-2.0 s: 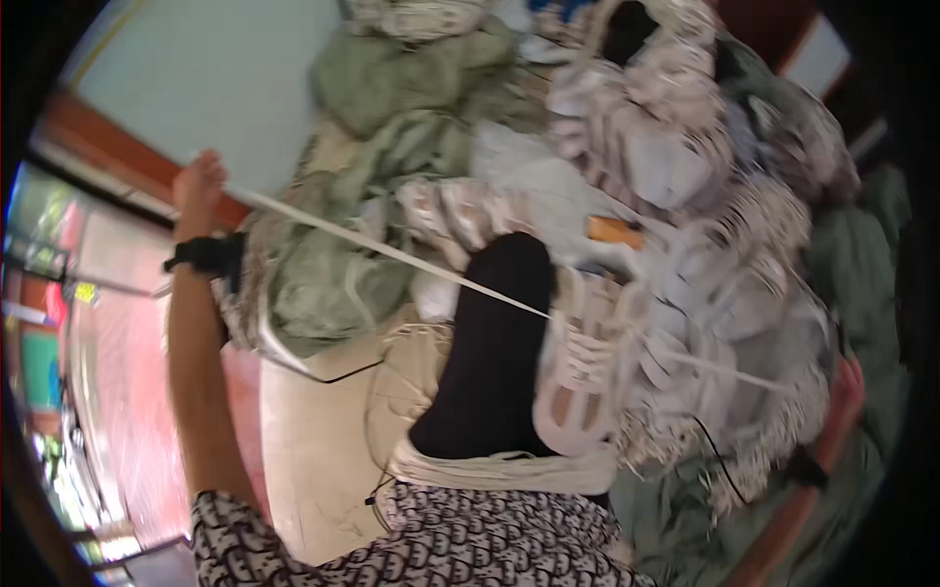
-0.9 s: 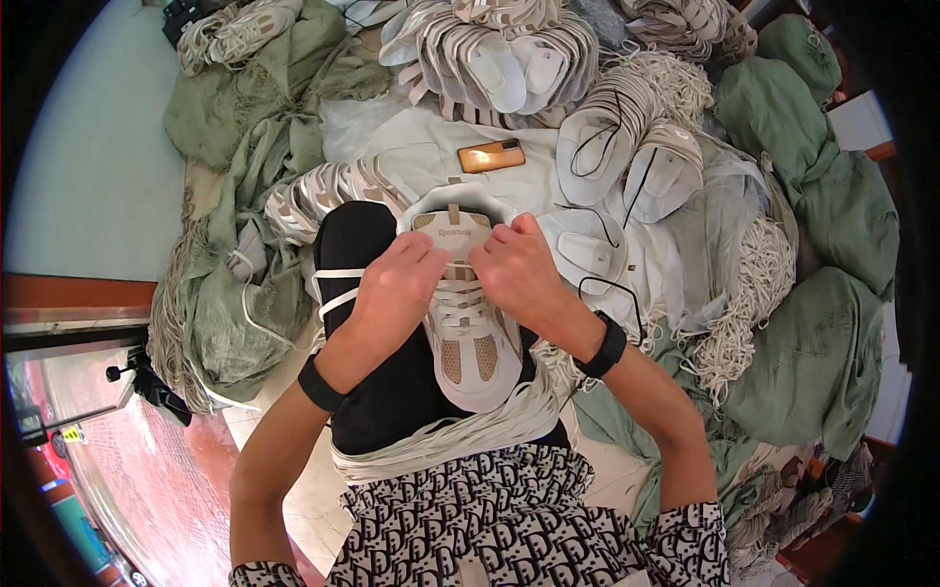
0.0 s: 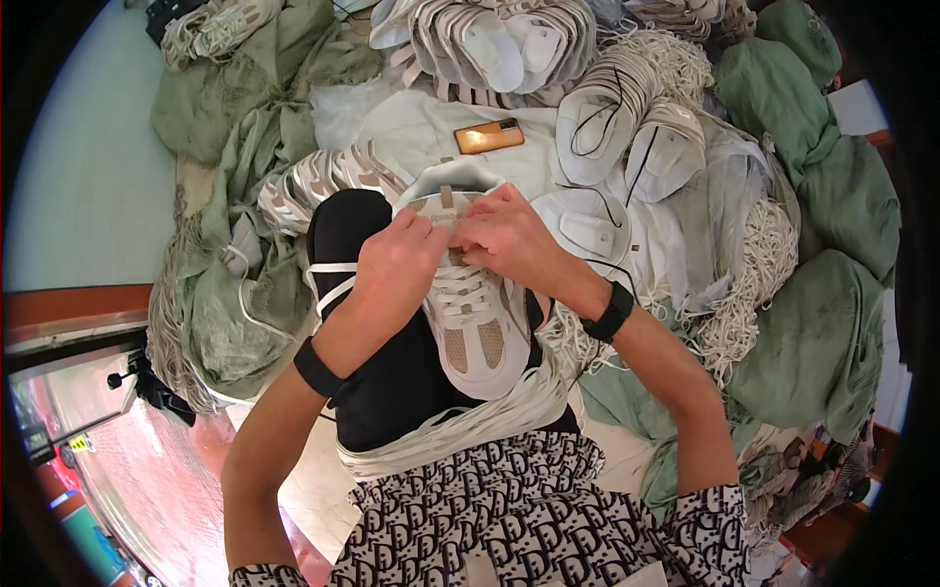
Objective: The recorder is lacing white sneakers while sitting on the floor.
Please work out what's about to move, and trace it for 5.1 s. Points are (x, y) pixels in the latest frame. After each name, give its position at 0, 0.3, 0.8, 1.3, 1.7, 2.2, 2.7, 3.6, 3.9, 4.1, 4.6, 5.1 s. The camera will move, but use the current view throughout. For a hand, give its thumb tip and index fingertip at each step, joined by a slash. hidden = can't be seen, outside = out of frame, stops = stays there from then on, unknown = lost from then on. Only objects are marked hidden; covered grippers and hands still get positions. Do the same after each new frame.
left hand: (427, 254)/(432, 248) (425, 252)/(431, 246) (422, 260)/(426, 254) (423, 259)/(432, 251) (423, 258)/(434, 251) (441, 266)/(448, 258) (445, 294)/(450, 274) (452, 307)/(458, 276) (458, 311)/(464, 276) (460, 310)/(464, 275) (464, 318)/(463, 283) (431, 255)/(436, 247)
right hand: (466, 255)/(468, 251) (471, 245)/(460, 241) (467, 253)/(460, 244) (465, 252)/(460, 244) (471, 254)/(465, 251) (474, 269)/(472, 262) (464, 256)/(467, 241) (446, 258)/(448, 248) (459, 264)/(458, 255) (466, 255)/(455, 239) (496, 259)/(469, 244) (534, 256)/(508, 240)

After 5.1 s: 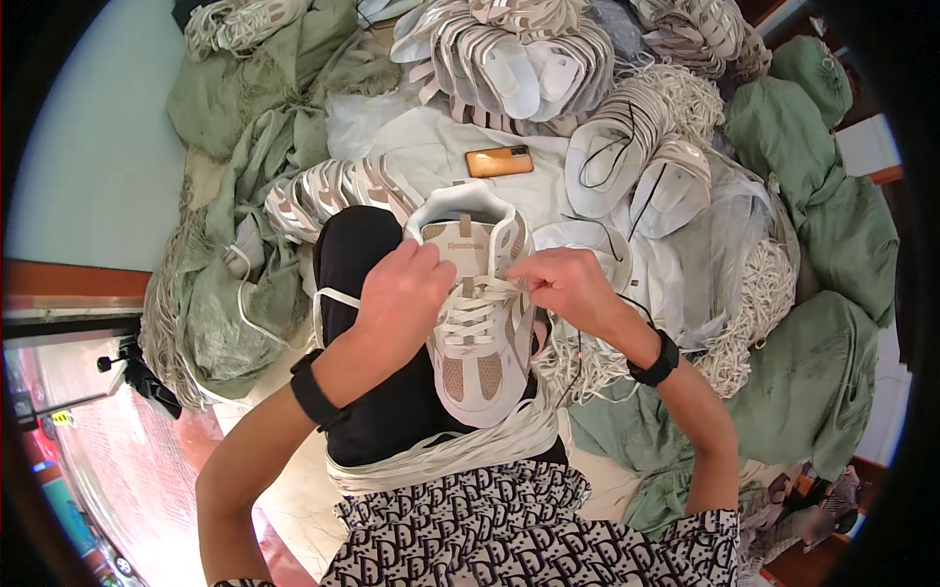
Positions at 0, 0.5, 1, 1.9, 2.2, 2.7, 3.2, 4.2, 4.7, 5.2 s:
left hand: (438, 281)/(444, 274) (444, 284)/(446, 280) (437, 287)/(441, 282) (377, 256)/(390, 242) (89, 264)/(88, 260) (92, 275)/(89, 275) (116, 341)/(115, 339) (402, 259)/(410, 248) (477, 285)/(484, 283) (501, 298)/(510, 289)
right hand: (538, 289)/(514, 272) (543, 274)/(524, 263) (548, 262)/(528, 256) (577, 242)/(564, 239) (568, 216)/(553, 201) (525, 296)/(522, 280) (504, 283)/(501, 267) (514, 300)/(523, 288) (529, 297)/(533, 284) (525, 297)/(525, 279)

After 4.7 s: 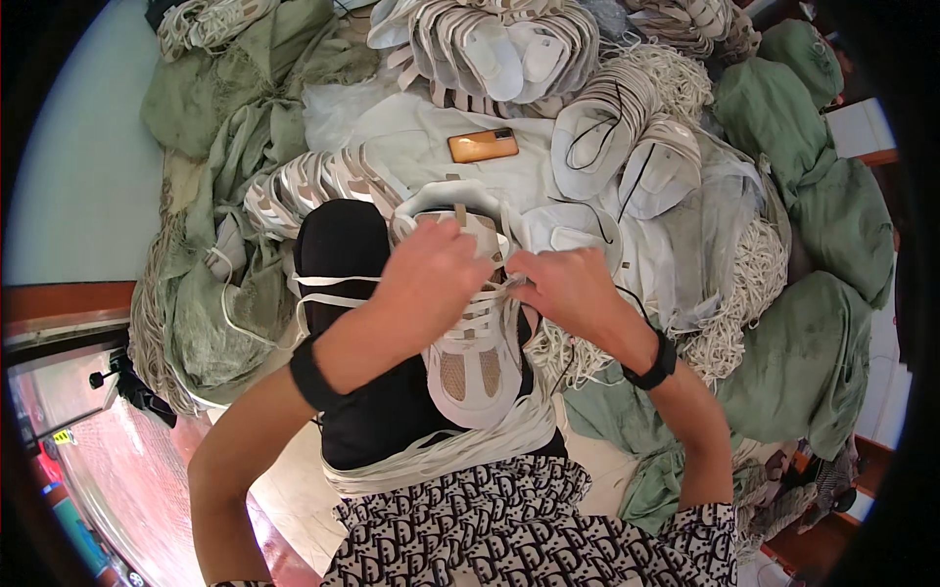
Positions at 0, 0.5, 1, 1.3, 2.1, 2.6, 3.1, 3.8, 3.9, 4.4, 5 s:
flat white shoelace: (472, 305) (476, 303) (462, 298) (465, 301) (469, 310) (463, 300) (457, 301) (453, 293) (451, 292) (450, 295) (448, 286)
left hand: (465, 279)/(472, 275) (491, 290)/(500, 280) (417, 254)/(420, 244) (444, 279)/(452, 268) (480, 268)/(483, 258) (429, 264)/(440, 250) (422, 272)/(419, 269) (386, 273)/(388, 265) (373, 263)/(376, 256) (306, 251)/(313, 240) (324, 225)/(330, 216)
right hand: (520, 288)/(523, 273) (516, 288)/(515, 269) (496, 295)/(498, 301) (507, 274)/(507, 278) (511, 285)/(504, 267) (495, 278)/(492, 291) (498, 303)/(512, 293) (486, 290)/(498, 287) (484, 287)/(490, 285) (477, 246)/(480, 245) (598, 202)/(593, 197)

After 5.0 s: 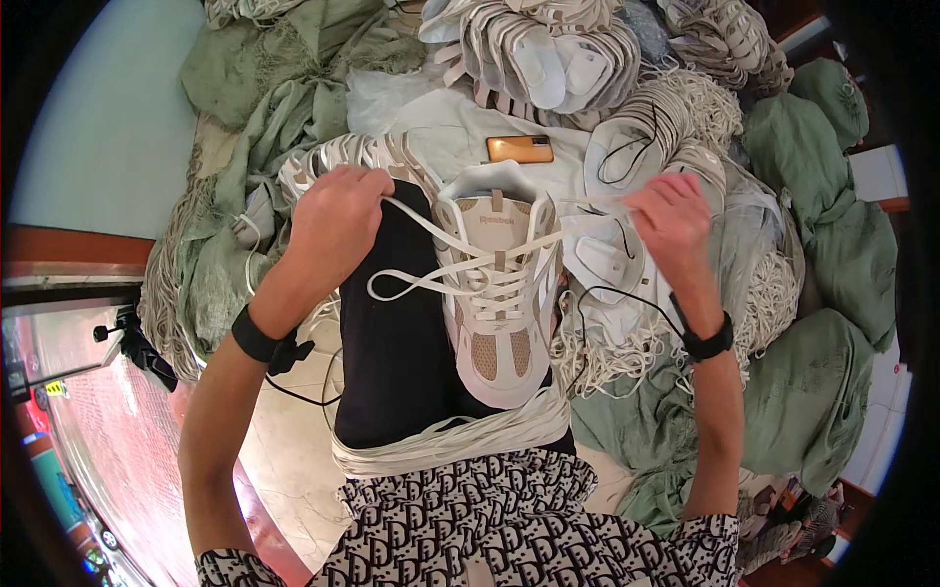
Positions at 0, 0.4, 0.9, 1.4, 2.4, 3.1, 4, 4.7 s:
left hand: (375, 199)/(383, 190) (426, 281)/(425, 265) (529, 250)/(526, 256) (508, 245)/(523, 224) (493, 237)/(492, 225) (491, 225)/(484, 250) (479, 235)/(476, 234) (471, 262)/(474, 259)
right hand: (636, 211)/(633, 205) (665, 222)/(662, 218) (704, 230)/(700, 226) (732, 232)/(728, 225) (528, 235)/(511, 190) (531, 266)/(510, 227) (622, 234)/(608, 219) (601, 228)/(592, 199)

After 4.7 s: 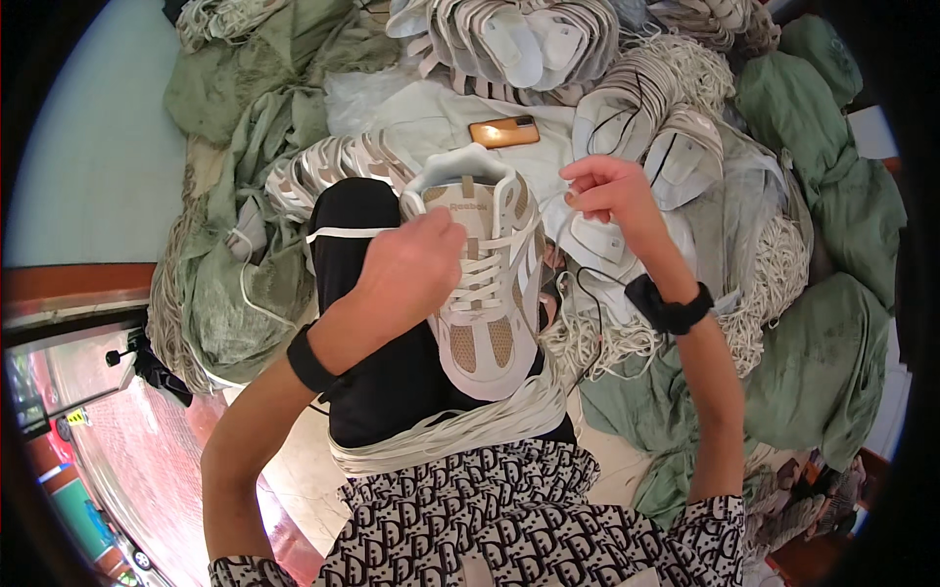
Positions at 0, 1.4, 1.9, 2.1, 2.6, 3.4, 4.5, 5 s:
left hand: (443, 252)/(444, 249) (465, 268)/(458, 250) (463, 246)/(459, 250) (458, 244)/(458, 238) (425, 243)/(434, 237) (372, 248)/(373, 240) (118, 307)/(117, 298) (411, 240)/(410, 232)
right hand: (578, 203)/(565, 174) (496, 244)/(464, 209) (534, 237)/(512, 217) (569, 214)/(552, 199) (589, 215)/(591, 217) (664, 200)/(651, 175) (813, 238)/(811, 230) (454, 259)/(451, 257)

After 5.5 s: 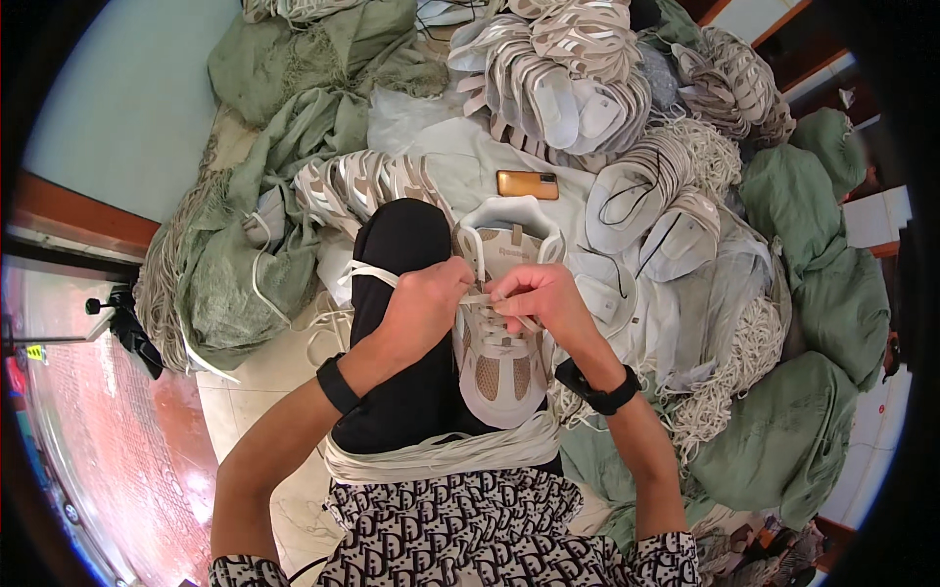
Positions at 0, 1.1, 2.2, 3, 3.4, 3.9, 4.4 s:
flat white shoelace: (496, 316) (500, 310) (497, 316) (500, 295) (504, 294) (498, 298) (511, 292)
left hand: (466, 285)/(465, 280) (472, 284)/(468, 281) (508, 288)/(500, 285) (192, 194)/(207, 178) (166, 198)/(179, 187) (465, 280)/(476, 266) (191, 178)/(201, 171)
right hand: (501, 305)/(497, 301) (535, 316)/(535, 311) (531, 295)/(533, 268) (715, 229)/(705, 225) (739, 251)/(730, 247) (738, 245)/(727, 244) (772, 249)/(765, 242)

